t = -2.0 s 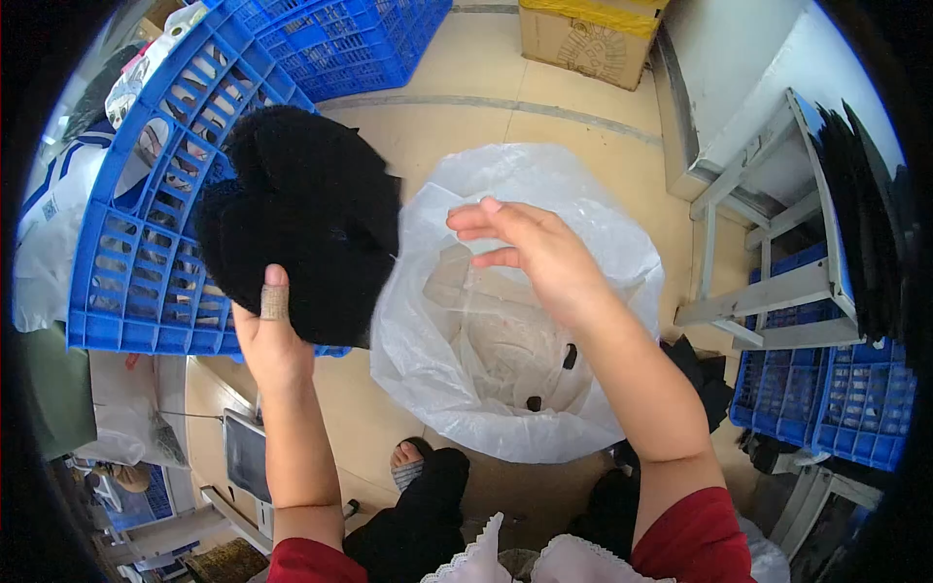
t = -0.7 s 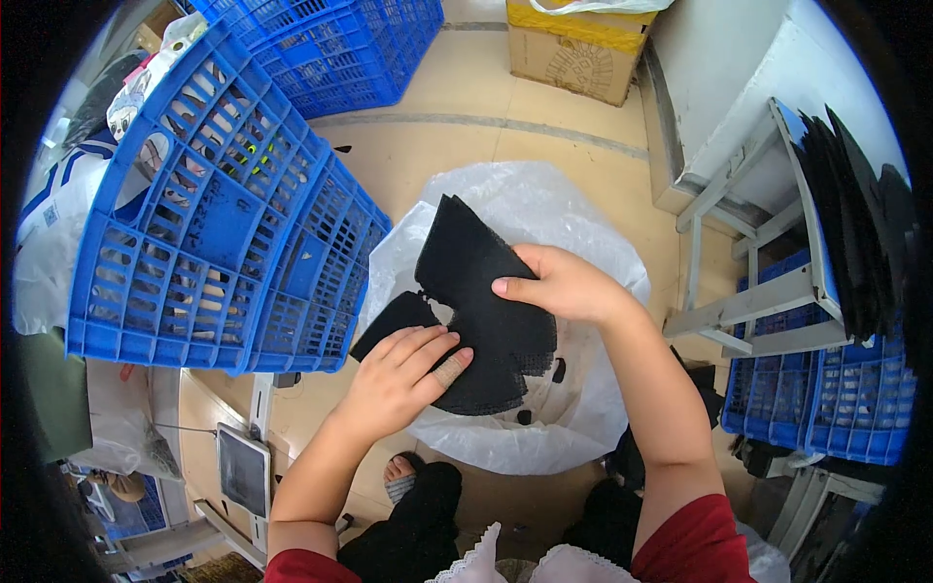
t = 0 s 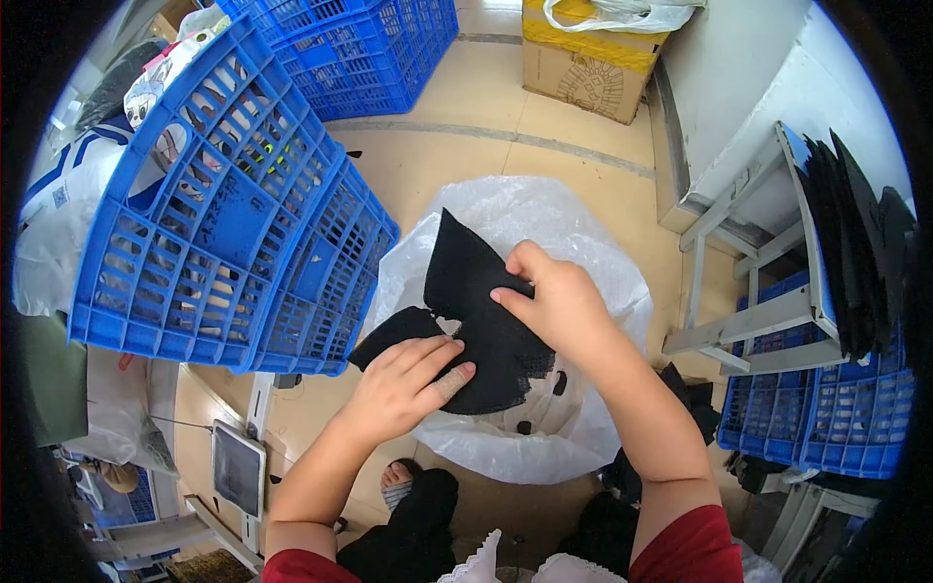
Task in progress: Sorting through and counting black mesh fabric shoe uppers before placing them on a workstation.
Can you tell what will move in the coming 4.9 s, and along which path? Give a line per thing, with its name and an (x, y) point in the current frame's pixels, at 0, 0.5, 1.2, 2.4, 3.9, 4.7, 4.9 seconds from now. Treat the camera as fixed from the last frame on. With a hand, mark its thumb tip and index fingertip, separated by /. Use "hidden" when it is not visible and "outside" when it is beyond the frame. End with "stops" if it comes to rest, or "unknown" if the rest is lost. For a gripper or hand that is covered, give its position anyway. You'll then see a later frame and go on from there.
small bunch of black mesh shoe uppers: (475, 321) (479, 315) (488, 313) (471, 394) (662, 440) hidden hidden
left hand: (442, 389)/(470, 365) (443, 383)/(450, 355) (443, 390)/(445, 384) (446, 413)/(454, 407) (498, 335)/(506, 326) (510, 449)/(512, 427) (503, 477)/(517, 439)
right hand: (500, 296)/(518, 272) (508, 263)/(514, 275) (538, 242)/(523, 251) (437, 330)/(445, 366) (679, 483)/(668, 470) (622, 439)/(615, 425) (569, 411)/(561, 401)

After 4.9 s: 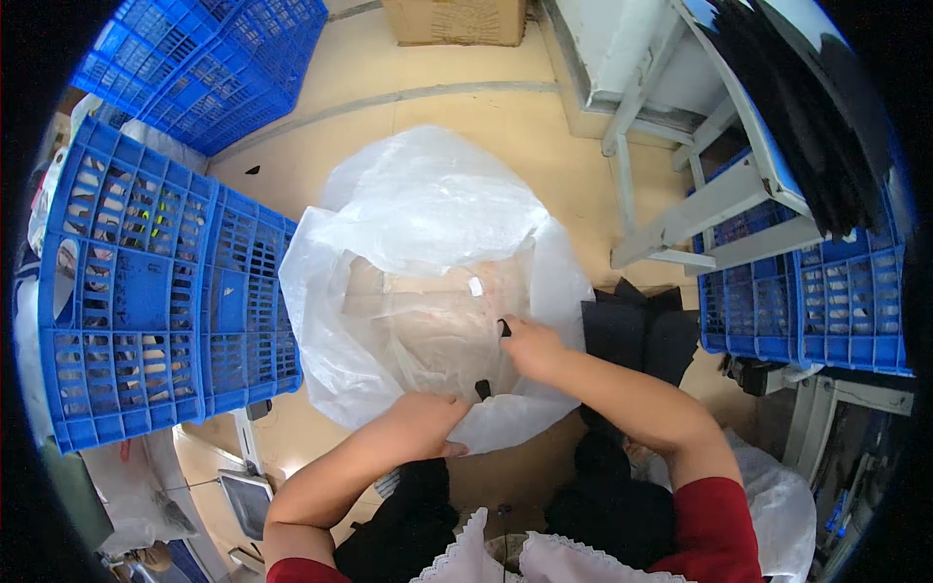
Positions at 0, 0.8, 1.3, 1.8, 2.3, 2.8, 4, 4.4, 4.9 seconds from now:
stack of black mesh shoe uppers: (639, 341) (639, 341) (639, 341) (623, 359) (621, 352) (628, 351) (659, 407) hidden hidden
small black fabric scrap: (504, 328) (492, 343) (456, 363) hidden hidden hidden hidden hidden hidden
large translucent white plastic bag: (434, 291) (421, 286) (413, 275) stops
left hand: (463, 449)/(468, 406) (411, 424)/(421, 392) (466, 373)/(476, 324) (576, 391)/(572, 394) (598, 379)/(601, 375) (601, 374)/(608, 374) (594, 492)/(620, 484) unknown
right hand: (522, 358)/(512, 349) (497, 343)/(490, 332) (485, 352)/(463, 344) (648, 395)/(671, 394) (640, 390)/(646, 390) (653, 380)/(638, 384) (733, 457)/(695, 456) unknown

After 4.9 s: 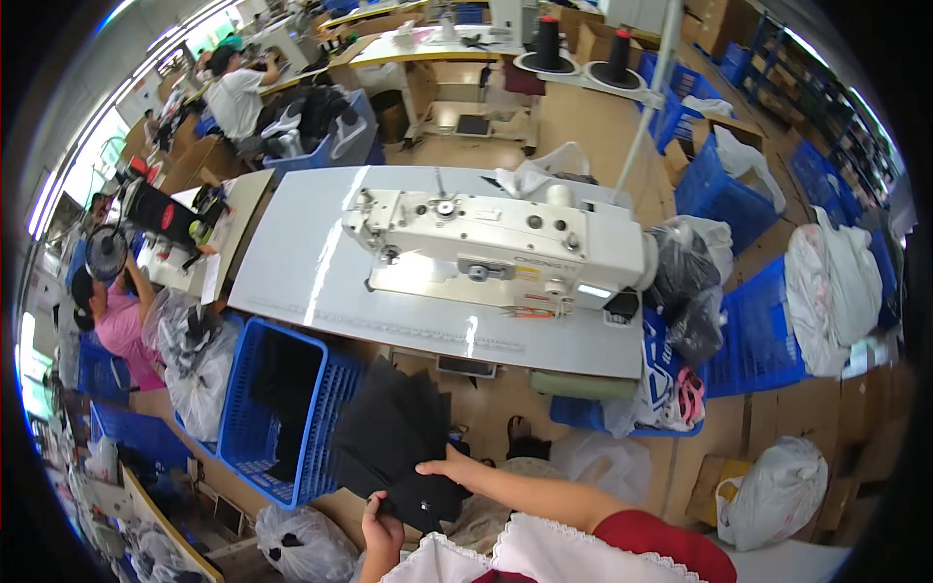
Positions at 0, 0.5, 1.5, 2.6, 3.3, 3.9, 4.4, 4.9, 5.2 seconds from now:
stack of black mesh shoe uppers: (397, 442) (303, 379) (295, 194) hidden hidden hidden hidden (299, 192) (299, 192)
fanned stack of black mesh shoe uppers: outside outside outside outside outside outside outside (511, 490) (431, 449)
small black fabric scrap: hidden hidden hidden (524, 417) (626, 548) hidden hidden hidden hidden
left hand: (378, 500)/(385, 496) (314, 448)/(319, 443) (276, 211)/(282, 212) (528, 419)/(534, 422) (638, 548)/(631, 549) outside/(617, 577) (585, 582)/(570, 576) (473, 508)/(474, 511) (405, 477)/(422, 479)
right hand: (420, 468)/(429, 444) (338, 397)/(347, 374) (306, 203)/(326, 222) (570, 537)/(566, 533) outside outside outside (526, 514)/(537, 498) (457, 461)/(478, 430)

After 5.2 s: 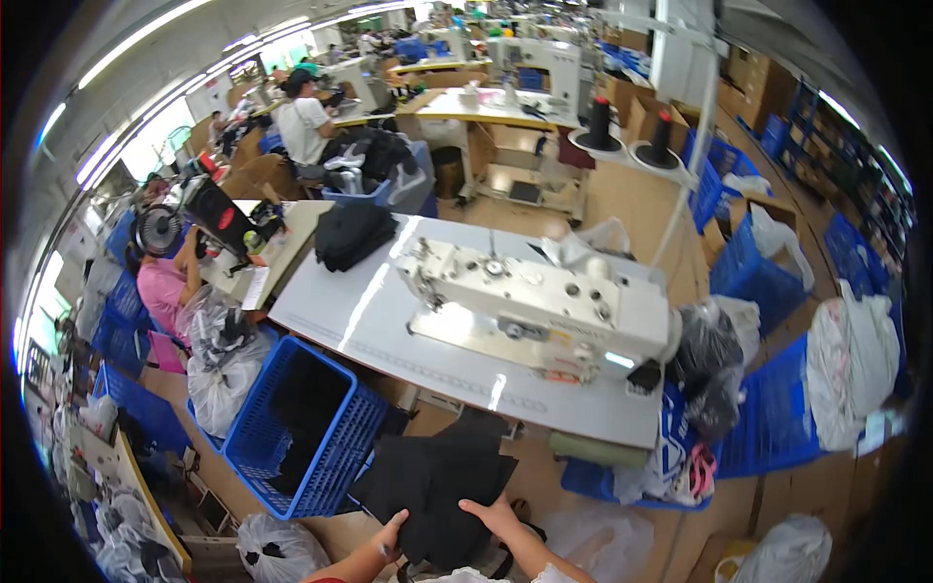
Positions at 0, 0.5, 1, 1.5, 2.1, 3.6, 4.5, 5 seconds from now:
fanned stack of black mesh shoe uppers: (437, 488) (336, 398) (377, 209) (428, 242) stops
left hand: (406, 511)/(422, 517) (314, 440)/(333, 435) (347, 213)/(350, 225) (384, 237)/(376, 250) (328, 363)/(331, 367) (418, 223)/(425, 217) (378, 346)/(384, 344) (336, 322)/(342, 322)
right hand: (461, 503)/(486, 479) (357, 401)/(377, 366) (383, 217)/(408, 223) (426, 254)/(448, 269) (372, 360)/(374, 356) (519, 420)/(509, 434) (497, 395)/(499, 406) (487, 376)/(491, 387)

